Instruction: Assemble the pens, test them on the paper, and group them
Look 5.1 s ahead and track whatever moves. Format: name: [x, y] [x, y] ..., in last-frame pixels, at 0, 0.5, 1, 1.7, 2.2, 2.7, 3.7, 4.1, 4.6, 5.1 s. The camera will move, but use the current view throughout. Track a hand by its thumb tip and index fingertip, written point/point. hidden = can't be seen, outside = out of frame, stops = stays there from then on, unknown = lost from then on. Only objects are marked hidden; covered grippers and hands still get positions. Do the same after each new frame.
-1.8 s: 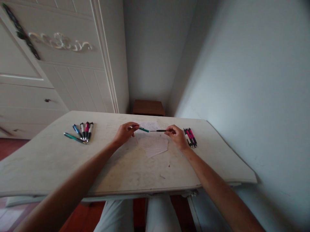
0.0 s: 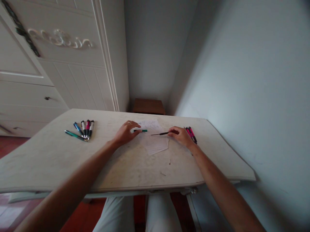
black pen grip section: [165, 133] [161, 135] [162, 135] [165, 134] [162, 134] [163, 135] [163, 133] [163, 133] [160, 132] [155, 135]
thin ink refill: [156, 134] [152, 135] [152, 135] [153, 135] [152, 134] [153, 137] [147, 134] [145, 134] [143, 134] hidden
left hand: [141, 131]/[142, 128] [148, 136]/[149, 136] [147, 136]/[148, 136] [145, 135]/[146, 135] [147, 136]/[147, 136] [147, 137]/[148, 138] [139, 134]/[140, 134] [140, 135]/[140, 135] [148, 139]/[149, 130] [152, 138]/[153, 135]
right hand: [168, 134]/[168, 134] [165, 135]/[166, 135] [165, 135]/[165, 136] [168, 133]/[167, 134] [166, 134]/[163, 133] [168, 134]/[163, 135] [167, 133]/[164, 132] [166, 133]/[164, 132] [164, 133]/[163, 133] [164, 131]/[162, 141]

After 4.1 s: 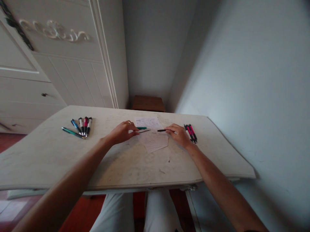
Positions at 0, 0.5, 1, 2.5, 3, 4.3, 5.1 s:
black pen grip section: [162, 130] [159, 130] [154, 132] [156, 133] [157, 133] [154, 131] [151, 131]
left hand: [139, 132]/[139, 132] [147, 137]/[149, 127] [151, 135]/[152, 133] [153, 136]/[155, 135] [154, 136]/[156, 134] [151, 133]/[152, 132] [149, 132]/[149, 132]
right hand: [166, 130]/[163, 130] [164, 130]/[162, 131] [163, 128]/[162, 138] [162, 127]/[161, 138] [163, 129]/[165, 138] [161, 133]/[160, 127] [162, 131]/[160, 131]

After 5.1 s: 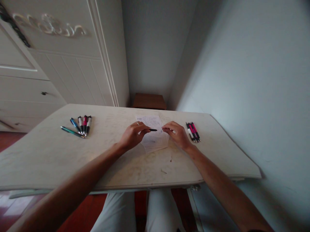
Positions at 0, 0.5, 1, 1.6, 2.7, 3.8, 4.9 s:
black pen grip section: [152, 130] [148, 133] [147, 137] stops
left hand: [149, 131]/[150, 131] [146, 135]/[147, 133] [144, 129]/[145, 129] [127, 122]/[131, 127] [138, 126]/[138, 126] [136, 126]/[136, 125] [138, 125]/[139, 123]
right hand: [163, 130]/[161, 130] [163, 132]/[159, 132] [164, 129]/[162, 129] [180, 116]/[183, 130] [171, 124]/[177, 135] [171, 125]/[176, 136] [168, 127]/[173, 136]

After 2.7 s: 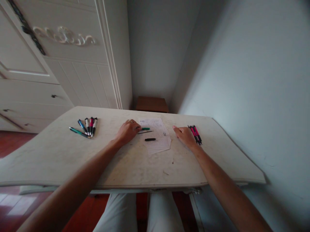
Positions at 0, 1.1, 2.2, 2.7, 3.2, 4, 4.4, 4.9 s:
thin ink refill: [145, 132] [145, 132] [145, 132] [146, 132] [151, 129] [158, 130] [164, 125] [164, 124]
left hand: [141, 128]/[141, 128] [139, 128]/[139, 127] [142, 127]/[142, 125] [143, 132]/[142, 133] [146, 130]/[146, 131] [152, 132]/[153, 132] [147, 131]/[149, 133] [149, 127]/[149, 128]
right hand: [173, 127]/[179, 138] [173, 127]/[178, 139] [170, 129]/[175, 138] [169, 130]/[176, 138] [168, 129]/[169, 127] [164, 129]/[165, 130] [171, 124]/[171, 126] [171, 124]/[171, 126]

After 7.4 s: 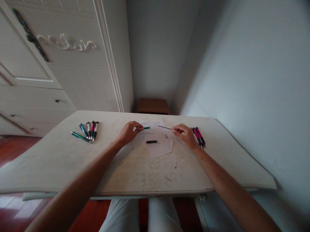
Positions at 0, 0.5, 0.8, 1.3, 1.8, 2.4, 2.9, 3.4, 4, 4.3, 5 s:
green pen barrel: [143, 128] [145, 128] [146, 128] [146, 130] [147, 130] [152, 133] [154, 133] [153, 132] [150, 128] stops
thin ink refill: [167, 128] [168, 127] [167, 130] [165, 130] [164, 131] [162, 133] [163, 134] [164, 134] [160, 126] [160, 128] [159, 128]
left hand: [143, 128]/[143, 129] [144, 128]/[144, 128] [145, 129]/[145, 129] [146, 130]/[146, 131] [146, 131]/[147, 131] [151, 134]/[152, 134] [152, 135]/[153, 135] [152, 133]/[153, 133] [148, 128]/[149, 129] stops
right hand: [173, 130]/[172, 131] [174, 129]/[174, 129] [173, 131]/[171, 131] [172, 131]/[170, 131] [171, 132]/[170, 132] [168, 135]/[167, 135] [167, 136]/[166, 136] [168, 137]/[167, 128] [164, 140]/[163, 140] [159, 144]/[159, 144] [173, 130]/[171, 131]

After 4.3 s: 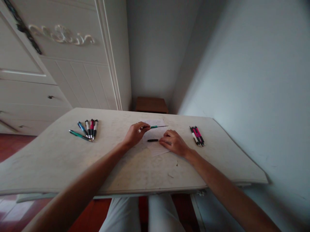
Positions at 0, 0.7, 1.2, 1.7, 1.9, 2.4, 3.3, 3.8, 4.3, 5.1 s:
green pen barrel: [151, 128] [149, 127] [151, 129] [151, 129] [151, 129] [153, 132] [150, 126] [149, 124] [145, 123] [148, 128]
black pen grip section: [153, 140] [153, 140] [153, 140] [153, 140] [153, 140] [153, 140] [153, 140] [153, 140] [168, 127] [171, 127]
thin ink refill: [162, 126] [160, 127] [161, 130] [161, 130] [161, 130] [163, 133] [161, 124] [159, 120] [155, 119] [159, 127]
left hand: [150, 128]/[150, 128] [148, 127]/[149, 128] [150, 129]/[151, 130] [149, 129]/[151, 130] [149, 130]/[151, 130] [152, 132]/[153, 133] [150, 127]/[149, 127] [149, 125]/[148, 125] [144, 124]/[144, 124] [147, 127]/[148, 128]
right hand: [160, 142]/[160, 143] [174, 129]/[172, 130] [172, 131]/[170, 132] [172, 131]/[170, 131] [172, 131]/[170, 131] [169, 134]/[167, 134] [173, 130]/[171, 130] [158, 142]/[157, 141] [173, 129]/[171, 128] [175, 128]/[172, 127]

